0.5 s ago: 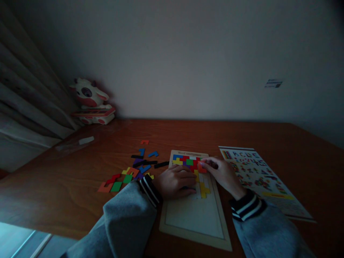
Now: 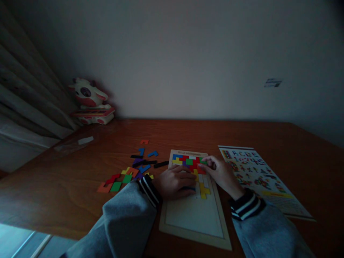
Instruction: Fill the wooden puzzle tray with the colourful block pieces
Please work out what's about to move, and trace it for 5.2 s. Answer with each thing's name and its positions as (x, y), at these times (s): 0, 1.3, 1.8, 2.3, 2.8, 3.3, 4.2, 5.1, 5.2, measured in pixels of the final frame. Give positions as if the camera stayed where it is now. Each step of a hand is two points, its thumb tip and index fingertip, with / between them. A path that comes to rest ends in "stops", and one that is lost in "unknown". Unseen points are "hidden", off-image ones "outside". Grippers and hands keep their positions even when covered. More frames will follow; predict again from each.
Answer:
orange U-shaped block piece: (132, 171) (132, 171) (130, 174) (131, 172) (130, 164) (191, 152) (198, 169) hidden hidden
yellow block piece: (125, 171) hidden hidden hidden hidden (200, 152) (208, 167) (205, 169) (204, 169)
left hand: (195, 194)/(197, 186) (131, 173)/(131, 168) (128, 172)/(130, 166) (135, 174)/(134, 166) (139, 164)/(136, 165) (200, 154)/(195, 152) (201, 174)/(202, 171) stops
right hand: (200, 163)/(202, 162) (211, 153)/(212, 151) (210, 154)/(211, 151) (210, 154)/(211, 150) (208, 155)/(207, 153) (204, 159)/(198, 157) (211, 171)/(203, 165) stops

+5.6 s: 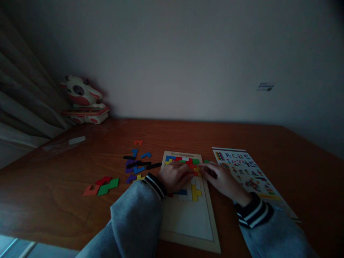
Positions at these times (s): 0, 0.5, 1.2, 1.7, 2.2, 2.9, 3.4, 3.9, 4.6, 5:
left hand: (192, 176)/(194, 173) (187, 184)/(190, 182) (188, 183)/(190, 180) (180, 170)/(181, 170) (178, 167)/(177, 166) (170, 155)/(168, 155) (169, 157)/(174, 154) (176, 163)/(181, 161) stops
right hand: (201, 171)/(197, 165) (200, 179)/(192, 175) (198, 185)/(191, 181) (200, 179)/(194, 177) (199, 182)/(193, 179) (199, 182)/(193, 178) (199, 182)/(192, 176) (190, 195)/(182, 181) (189, 198)/(181, 182) (192, 188)/(187, 182)

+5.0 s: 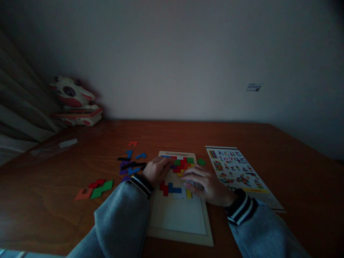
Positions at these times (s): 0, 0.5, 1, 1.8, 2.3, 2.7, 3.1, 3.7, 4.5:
left hand: (171, 164)/(176, 161) (172, 164)/(173, 154) (172, 167)/(175, 153) (177, 174)/(182, 163) (177, 175)/(183, 168) stops
right hand: (186, 186)/(181, 181) (187, 185)/(183, 182) (190, 178)/(185, 175) (194, 172)/(191, 171) (190, 180)/(186, 180) (189, 183)/(185, 183) (189, 184)/(185, 182) (189, 184)/(184, 182) (190, 179)/(185, 178)

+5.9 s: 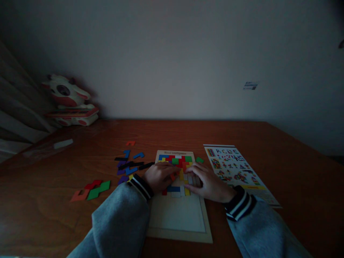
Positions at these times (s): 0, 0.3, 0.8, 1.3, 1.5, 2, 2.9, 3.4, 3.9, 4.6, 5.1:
orange U-shaped block piece: (174, 176) (174, 176) (174, 177) (175, 176) (179, 174) (188, 166) (205, 157) (203, 158) (202, 159) (204, 161) (203, 162)
left hand: (173, 176)/(182, 170) (175, 176)/(182, 170) (175, 176)/(182, 169) (179, 177)/(183, 170) (180, 178)/(182, 172) (169, 168)/(168, 163) (130, 168)/(132, 162) (134, 168)/(140, 161) (134, 164)/(134, 160) (134, 165)/(135, 158) (136, 166)/(138, 162)
right hand: (186, 186)/(185, 175) (191, 179)/(189, 173) (192, 178)/(189, 170) (192, 173)/(188, 164) (187, 179)/(183, 169) (192, 173)/(192, 173) (203, 162)/(204, 164) (198, 163)/(203, 165) (198, 162)/(204, 159) (200, 163)/(202, 159) (199, 163)/(201, 160)

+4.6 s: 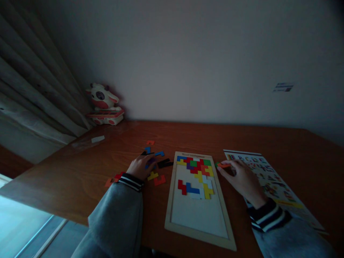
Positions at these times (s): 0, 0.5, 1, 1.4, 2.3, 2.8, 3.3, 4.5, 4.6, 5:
blue L-shaped block piece: (160, 153) (160, 153) (160, 153) (160, 153) (179, 164) (195, 173) (217, 172) (213, 180) stops
left hand: (154, 162)/(155, 156) (156, 163)/(158, 160) (156, 163)/(158, 158) (156, 163)/(158, 158) (162, 153)/(164, 152) (194, 169)/(193, 166) (205, 197)/(209, 192) (207, 208)/(210, 200) stops
right hand: (220, 167)/(222, 164) (219, 167)/(221, 165) (219, 168)/(221, 165) (219, 168)/(221, 165) (221, 169)/(221, 165) (208, 176)/(205, 169) (217, 172)/(214, 168) (211, 176)/(213, 175) (213, 173)/(215, 173) (216, 171)/(217, 170)

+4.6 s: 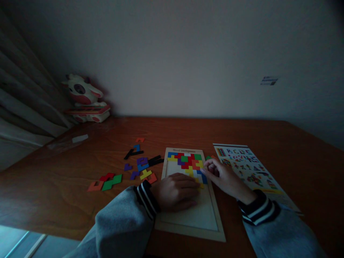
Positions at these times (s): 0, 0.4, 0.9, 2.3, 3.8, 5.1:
left hand: (197, 204)/(200, 195) (197, 204)/(201, 195) (195, 195)/(198, 182) (189, 196)/(190, 187) (182, 197)/(184, 184) (146, 160)/(149, 157)
right hand: (203, 168)/(205, 168) (206, 166)/(207, 165) (200, 176)/(201, 171) (198, 193)/(196, 176) (193, 198)/(190, 181) (201, 169)/(200, 167)

